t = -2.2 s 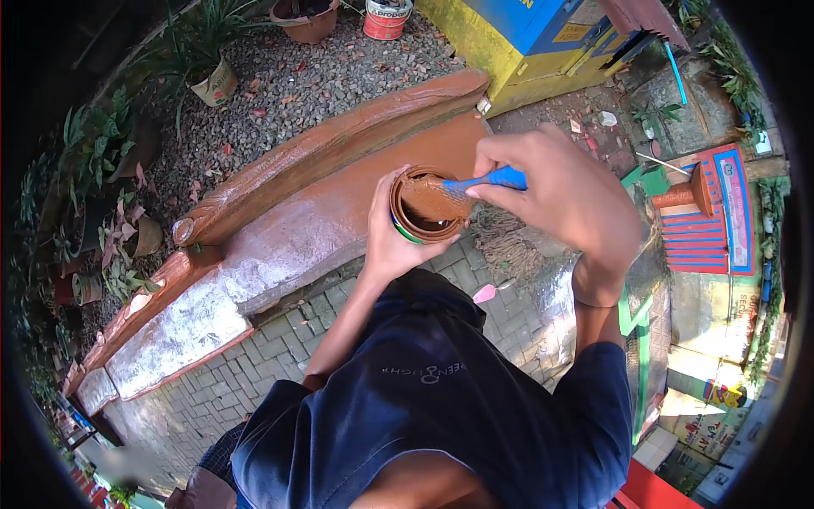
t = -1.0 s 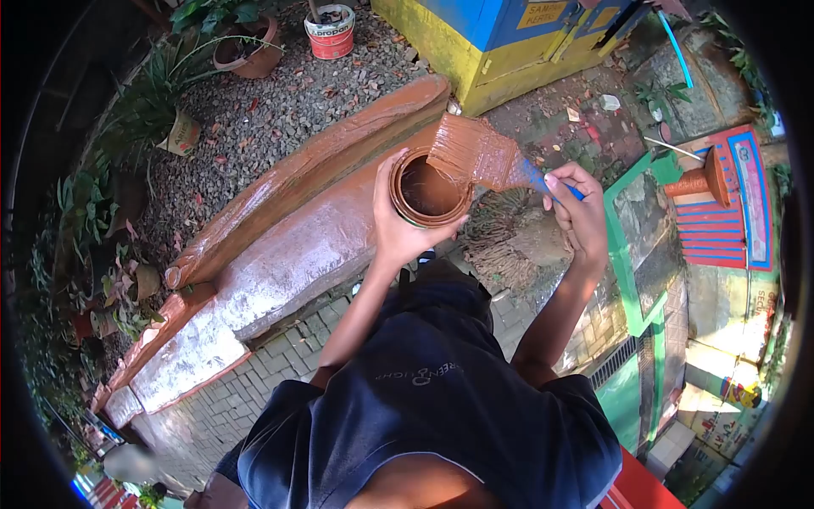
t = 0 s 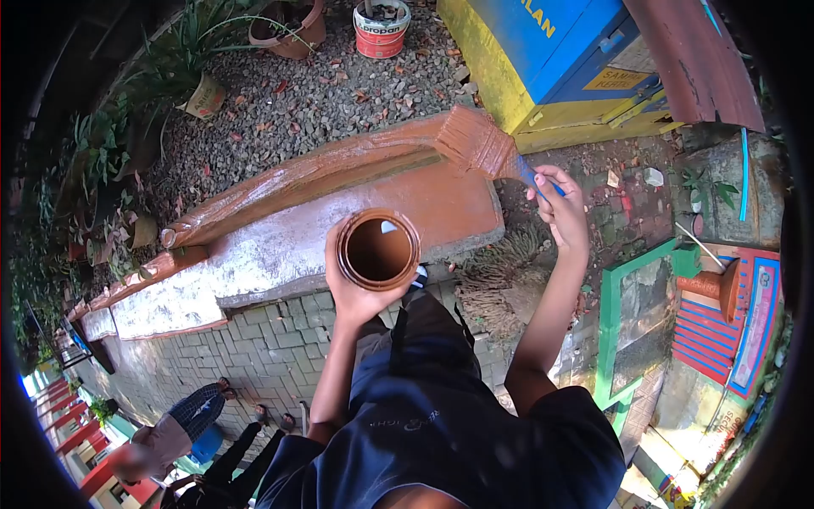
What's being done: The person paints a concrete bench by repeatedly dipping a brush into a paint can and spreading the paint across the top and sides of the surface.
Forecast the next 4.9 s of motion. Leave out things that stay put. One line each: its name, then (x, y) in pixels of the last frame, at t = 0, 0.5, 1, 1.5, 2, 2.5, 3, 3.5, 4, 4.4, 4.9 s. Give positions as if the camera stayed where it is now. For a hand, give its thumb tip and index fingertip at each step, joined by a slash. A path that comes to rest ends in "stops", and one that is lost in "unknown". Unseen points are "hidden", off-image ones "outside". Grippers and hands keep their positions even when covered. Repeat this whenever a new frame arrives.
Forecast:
open green can of brown paint: (378, 251) (332, 311) (322, 298) (297, 302) (222, 323) (246, 308) (274, 290) (280, 285) (247, 301) (225, 317) (207, 319)
paintbrush with blue handle: (497, 153) (505, 135) (500, 155) (442, 163) (319, 190) (364, 177) (492, 152) (384, 167) (398, 168) (284, 205) (293, 208)
left hand: (414, 276)/(347, 219) (363, 323)/(300, 300) (343, 308)/(295, 288) (314, 316)/(278, 291) (234, 332)/(208, 317) unknown
right hand: (539, 176)/(534, 170) (514, 149)/(521, 144) (498, 171)/(504, 165) (434, 173)/(435, 167) (312, 205)/(318, 196) (354, 191)/(362, 182) (481, 165)/(483, 160) (381, 189)/(385, 176) (389, 182)/(394, 174) (279, 223)/(285, 211) (293, 230)/(297, 218)

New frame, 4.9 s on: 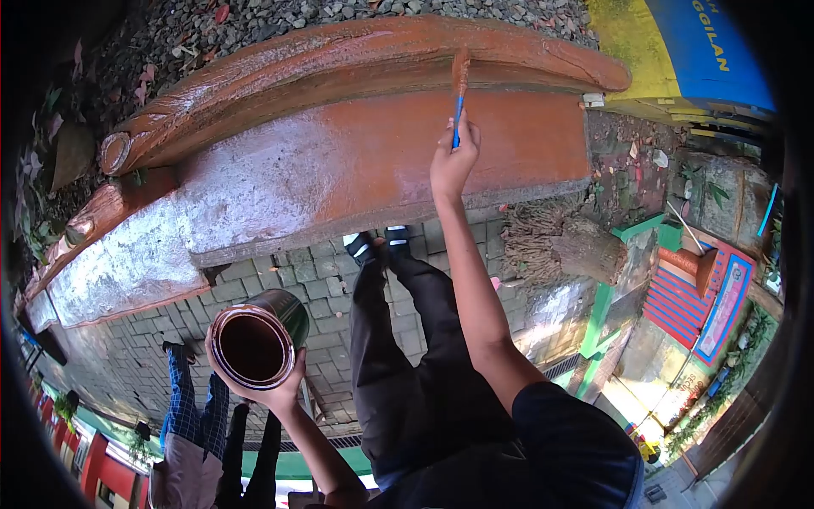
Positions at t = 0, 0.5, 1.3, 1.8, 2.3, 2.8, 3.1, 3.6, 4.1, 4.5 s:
open green can of brown paint: (258, 340) (294, 313) (167, 332) (113, 336) (104, 359) (112, 472) outside hidden hidden hidden
paintbrush with blue handle: (460, 92) (479, 96) (262, 119) (317, 117) (187, 229) hidden hidden hidden hidden hidden
left hand: (300, 350)/(208, 336) (340, 325)/(233, 305) (200, 355)/(135, 315) (133, 349)/(90, 332) (129, 375)/(81, 335) (159, 498)/(71, 441) unknown
right hand: (449, 129)/(461, 110) (464, 128)/(474, 112) (253, 156)/(261, 133) (304, 147)/(315, 130) (208, 281)/(215, 251) unknown

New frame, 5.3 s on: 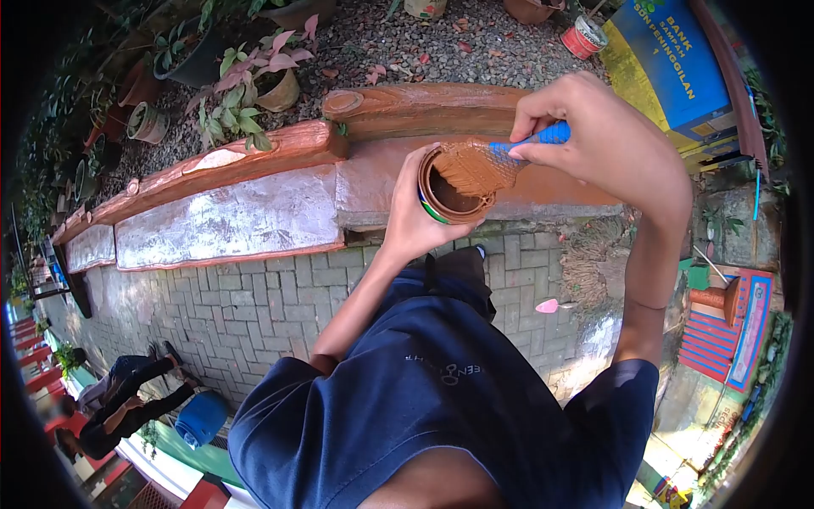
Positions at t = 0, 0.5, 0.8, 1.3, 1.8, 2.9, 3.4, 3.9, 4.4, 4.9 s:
open green can of brown paint: (455, 186) (451, 191) (456, 195) (503, 262) (522, 318) (512, 315) (495, 304) (465, 290) (412, 267) (376, 238)
paintbrush with blue handle: (495, 158) (485, 168) (497, 168) (583, 281) (587, 346) (558, 342) (559, 326) (537, 309) (489, 261) (446, 233)
left hand: (476, 218)/(440, 148) (471, 223)/(434, 153) (474, 227)/(440, 155) (521, 293)/(495, 224) (533, 344)/(519, 283) (520, 340)/(513, 283) (510, 330)/(488, 270) (490, 314)/(452, 253) (446, 295)/(392, 228) (409, 269)/(356, 198)
right hand: (524, 154)/(533, 135) (523, 166)/(527, 146) (538, 174)/(541, 154) (616, 292)/(621, 256) (617, 358)/(620, 337) (592, 357)/(593, 339) (593, 334)/(603, 313) (574, 326)/(577, 312) (539, 294)/(538, 271) (493, 275)/(498, 258)

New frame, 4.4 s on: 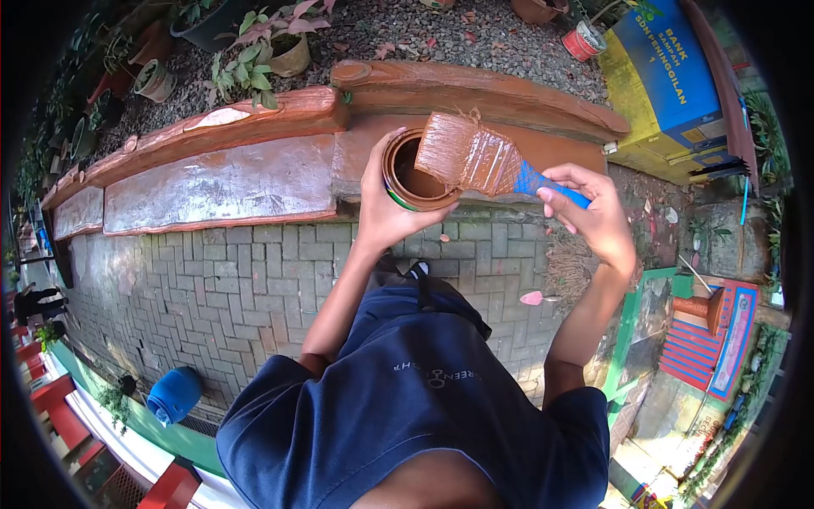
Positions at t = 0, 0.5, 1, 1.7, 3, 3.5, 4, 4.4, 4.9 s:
open green can of brown paint: (422, 171) (390, 143) (395, 145) (402, 162) (391, 158) (338, 125) (308, 150) (310, 157) (361, 149)
paintbrush with blue handle: (496, 165) (457, 140) (463, 147) (454, 170) (450, 158) (403, 114) (354, 86) (349, 90) (426, 93)
left hand: (453, 202)/(406, 132) (419, 174)/(376, 106) (418, 177)/(379, 109) (426, 194)/(393, 127) (415, 194)/(378, 121) (364, 146)/(322, 104) (329, 162)/(290, 139) (330, 168)/(293, 148) (379, 162)/(342, 137)
right hand: (543, 195)/(540, 180) (501, 175)/(504, 164) (499, 191)/(504, 179) (487, 207)/(493, 194) (487, 190)/(491, 182) (431, 132)/(435, 125) (364, 95)/(369, 93) (357, 97)/(364, 97) (435, 102)/(441, 103)

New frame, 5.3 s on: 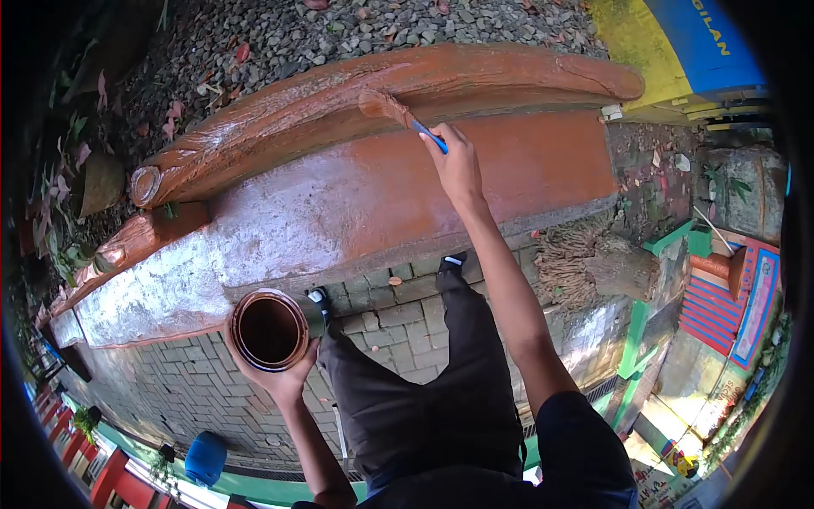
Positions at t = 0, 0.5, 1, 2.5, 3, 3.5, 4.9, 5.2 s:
open green can of brown paint: (275, 328) (482, 211) (361, 270) (126, 387) (124, 393) (129, 395) stops
paintbrush with blue handle: (402, 117) (575, 102) (505, 100) (108, 199) (105, 199) (115, 188) (118, 196) (108, 191)
left hand: (315, 342)/(232, 309) (516, 236)/(425, 179) (409, 291)/(297, 250) (136, 391)/(117, 384) (134, 394)/(114, 390) (138, 399)/(121, 391) (134, 398)/(122, 396) (138, 403)/(126, 399)
right hand: (427, 137)/(437, 136) (589, 122)/(594, 125) (494, 117)/(500, 112) (107, 190)/(108, 185) (102, 190)/(107, 187) (104, 174)/(104, 170) (110, 185)/(106, 177) (102, 187)/(101, 176)

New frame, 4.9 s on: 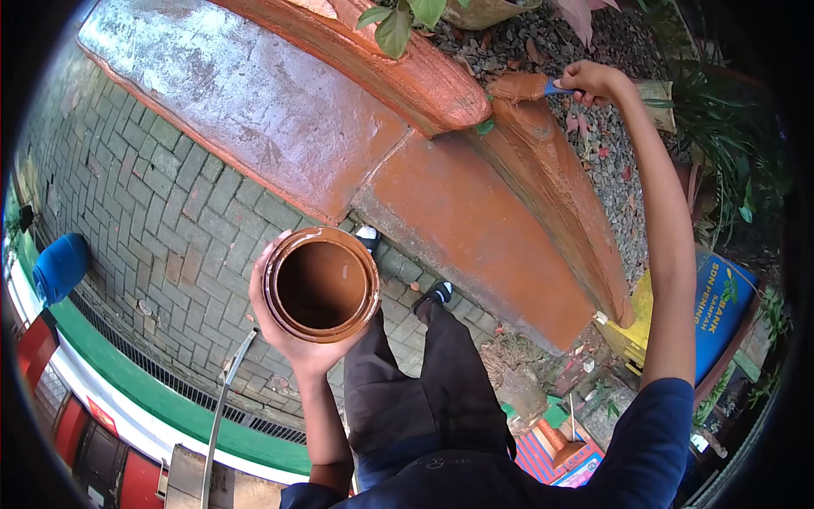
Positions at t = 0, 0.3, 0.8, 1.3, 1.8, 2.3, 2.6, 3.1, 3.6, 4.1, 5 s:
open green can of brown paint: (320, 284) (311, 288) (328, 297) (340, 309) (329, 332) (394, 349) (510, 353) (565, 375) (566, 369) (598, 365) (628, 393)
paintbrush with blue handle: (535, 87) (567, 99) (579, 179) (530, 94) (609, 167) (631, 251) (619, 209) (575, 159) (595, 215) (621, 290) (629, 280)
left hand: (376, 310)/(264, 251) (364, 317)/(255, 258) (378, 321)/(272, 264) (386, 328)/(283, 281) (381, 350)/(272, 302) (427, 357)/(342, 322) (517, 360)/(500, 334) (566, 377)/(565, 368) (563, 378)/(569, 355) (590, 372)/(611, 355) (622, 401)/(636, 381)
right hand: (556, 84)/(574, 89) (589, 113)/(602, 117) (603, 196)/(599, 187) (567, 111)/(556, 94) (629, 190)/(623, 177) (628, 273)/(637, 267) (617, 234)/(627, 225) (573, 180)/(569, 182) (599, 229)/(600, 232) (619, 302)/(619, 305) (624, 287)/(620, 284)

